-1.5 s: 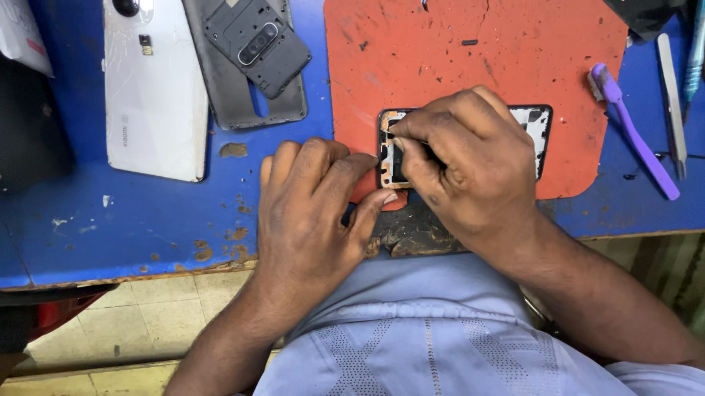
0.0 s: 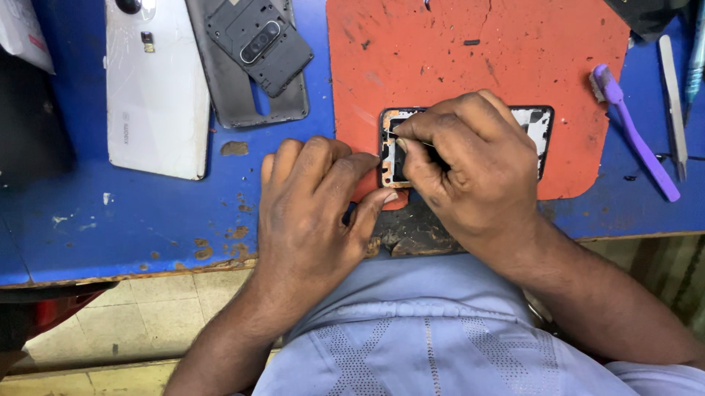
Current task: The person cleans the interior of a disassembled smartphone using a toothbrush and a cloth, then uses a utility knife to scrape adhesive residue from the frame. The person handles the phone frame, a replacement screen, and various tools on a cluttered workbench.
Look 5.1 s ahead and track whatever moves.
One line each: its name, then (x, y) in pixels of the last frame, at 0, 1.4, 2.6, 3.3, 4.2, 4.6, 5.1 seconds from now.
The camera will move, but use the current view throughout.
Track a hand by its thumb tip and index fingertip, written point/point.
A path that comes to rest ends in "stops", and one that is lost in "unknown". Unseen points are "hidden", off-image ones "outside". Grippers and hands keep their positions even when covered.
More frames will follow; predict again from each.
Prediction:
small metal utility knife blade: (392, 134) (389, 159) (390, 170) (389, 171) (530, 134) (562, 157) (572, 145)
left hand: (390, 197)/(374, 164) (385, 197)/(372, 163) (383, 194)/(371, 160) (373, 199)/(373, 144) (387, 211)/(377, 126) (398, 206)/(389, 115) (449, 250)/(404, 166)
right hand: (409, 140)/(415, 133) (401, 162)/(407, 149) (398, 171)/(404, 161) (401, 174)/(406, 161) (537, 148)/(553, 124) (571, 171)/(579, 151) (575, 152)/(592, 133)

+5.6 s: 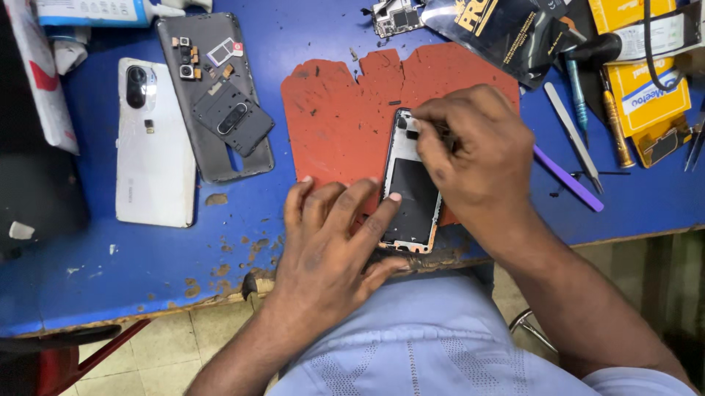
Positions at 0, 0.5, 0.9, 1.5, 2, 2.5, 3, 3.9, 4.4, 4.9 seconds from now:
small metal utility knife blade: (410, 116) (399, 116) (396, 125) (394, 155) (390, 168) (386, 190) (381, 217) (375, 250) (452, 195) (426, 162)
left hand: (399, 268)/(392, 202) (400, 259)/(389, 198) (400, 258)/(389, 197) (397, 259)/(384, 194) (394, 258)/(383, 179) (394, 260)/(368, 169) (389, 259)/(368, 171) (383, 263)/(376, 186) (388, 269)/(381, 183) (425, 297)/(430, 239)
right hand: (426, 122)/(425, 112) (410, 123)/(413, 118) (405, 131)/(409, 124) (403, 159)/(406, 151) (400, 172)/(402, 164) (400, 198)/(399, 186) (394, 223)/(391, 210) (385, 256)/(382, 244) (457, 194)/(460, 190) (438, 162)/(441, 153)

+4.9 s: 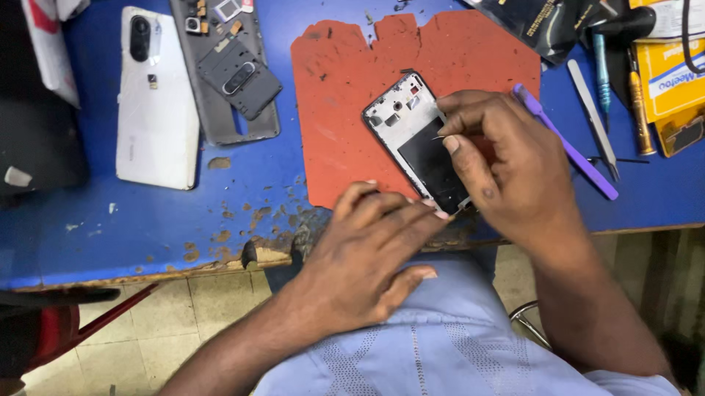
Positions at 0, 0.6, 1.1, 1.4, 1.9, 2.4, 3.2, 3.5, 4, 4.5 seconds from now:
black and silver smartphone frame: (423, 144) (409, 163) (422, 142) (428, 144) (419, 145) stops
small metal utility knife blade: (439, 137) (522, 138) (546, 160) (471, 148) (361, 132) (360, 132) (361, 131) (360, 132) (361, 140) (361, 149)
left hand: (428, 276)/(439, 216) (365, 192)/(410, 110) (399, 193)/(393, 111) (387, 206)/(359, 92) (369, 200)/(329, 106) stops
right hand: (452, 138)/(456, 128) (531, 148)/(541, 127) (562, 169)/(556, 152) (485, 148)/(488, 140) (373, 138)/(372, 124) (370, 139)/(370, 127) (372, 139)/(373, 127) (371, 134)/(372, 127) (374, 143)/(370, 134) (371, 152)/(370, 143)

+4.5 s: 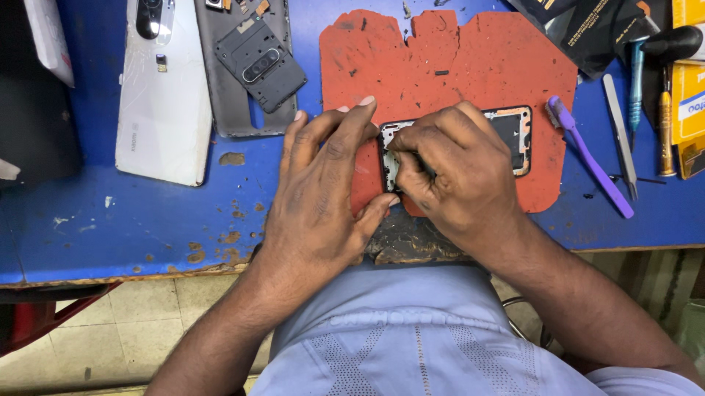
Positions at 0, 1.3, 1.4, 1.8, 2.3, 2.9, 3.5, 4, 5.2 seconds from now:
black and silver smartphone frame: (456, 148) (459, 148) (459, 148) (459, 148) (460, 151) (450, 130) (479, 148) (473, 145) (474, 145)
small metal utility knife blade: (390, 151) (394, 187) (394, 189) (394, 184) (396, 192) (532, 143) (483, 72) (476, 71) (473, 78)
left hand: (393, 203)/(366, 102) (395, 201)/(380, 106) (394, 203)/(381, 109) (391, 202)/(385, 106) (390, 200)/(387, 111) (413, 215)/(401, 142) (446, 233)/(448, 170) (441, 231)/(439, 172) (441, 231)/(440, 171)
right hand: (400, 154)/(401, 145) (402, 192)/(405, 181) (402, 195)/(404, 182) (401, 189)/(404, 180) (411, 207)/(409, 188) (541, 144)/(549, 134) (496, 84)/(498, 78) (491, 82)/(492, 78) (488, 88)/(489, 85)

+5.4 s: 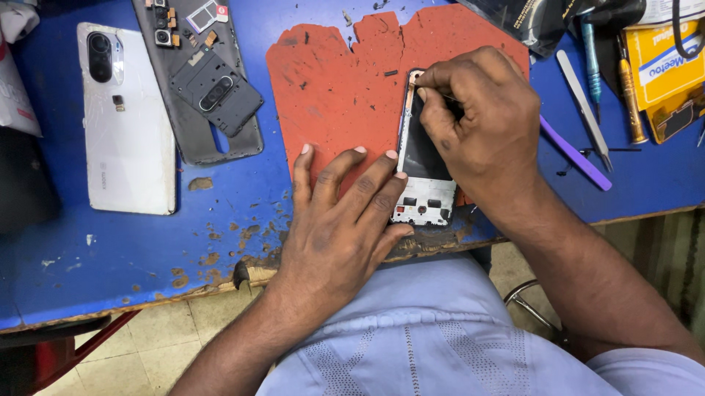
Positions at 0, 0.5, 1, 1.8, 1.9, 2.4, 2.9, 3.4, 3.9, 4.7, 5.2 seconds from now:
small metal utility knife blade: (416, 85) (418, 84) (415, 91) (415, 102) (415, 99) (411, 106) (410, 117) (408, 127) (408, 126) (405, 149) (400, 171)
left hand: (410, 236)/(399, 178) (409, 236)/(398, 178) (409, 235)/(397, 178) (408, 233)/(397, 177) (407, 233)/(398, 176) (409, 234)/(397, 176) (408, 232)/(397, 176) (407, 232)/(396, 175) (407, 231)/(396, 174) (405, 231)/(394, 158) (405, 232)/(384, 146)
right hand: (432, 92)/(434, 89) (430, 87)/(436, 89) (425, 97)/(432, 96) (423, 108)/(432, 107) (421, 105)/(431, 103) (420, 111)/(430, 107) (421, 121)/(427, 118) (420, 133)/(424, 123) (420, 130)/(421, 121) (415, 151)/(416, 143) (411, 176)/(412, 163)

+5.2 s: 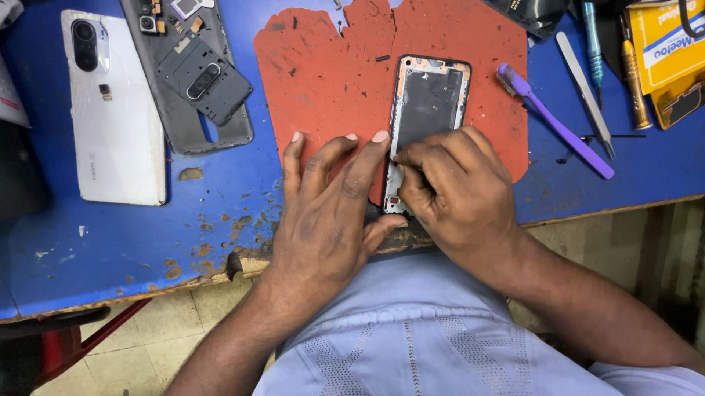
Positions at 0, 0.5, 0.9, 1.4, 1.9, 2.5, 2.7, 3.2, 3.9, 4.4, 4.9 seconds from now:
black and silver smartphone frame: (427, 135) (425, 136) (425, 137) (426, 136) (426, 140) (422, 159) (397, 155) (388, 168) stops
small metal utility knife blade: (395, 163) (391, 182) (390, 201) (388, 216) (500, 154) (512, 161) (512, 161) (512, 161) (512, 161) hidden hidden
purple toothbrush: (557, 123) (557, 123) (557, 123) (557, 123) (557, 123) (605, 116) (598, 126) (512, 142) (511, 131) (474, 131) (437, 137)
left hand: (402, 226)/(377, 137) (394, 226)/(381, 139) (392, 224)/(380, 137) (387, 227)/(385, 153) (392, 228)/(395, 154) (373, 214)/(401, 118) (348, 204)/(383, 124) (354, 214)/(339, 123) (353, 213)/(317, 106) (358, 208)/(315, 103) (351, 215)/(314, 108)
right hand: (407, 168)/(408, 154) (407, 186)/(403, 177) (400, 202)/(402, 194) (398, 219)/(398, 209) (512, 152)/(511, 143) (589, 119)/(600, 103) (580, 125)/(591, 102) (521, 147)/(522, 136) (511, 140)/(511, 132) (485, 139)/(491, 138) (456, 159)/(446, 142)

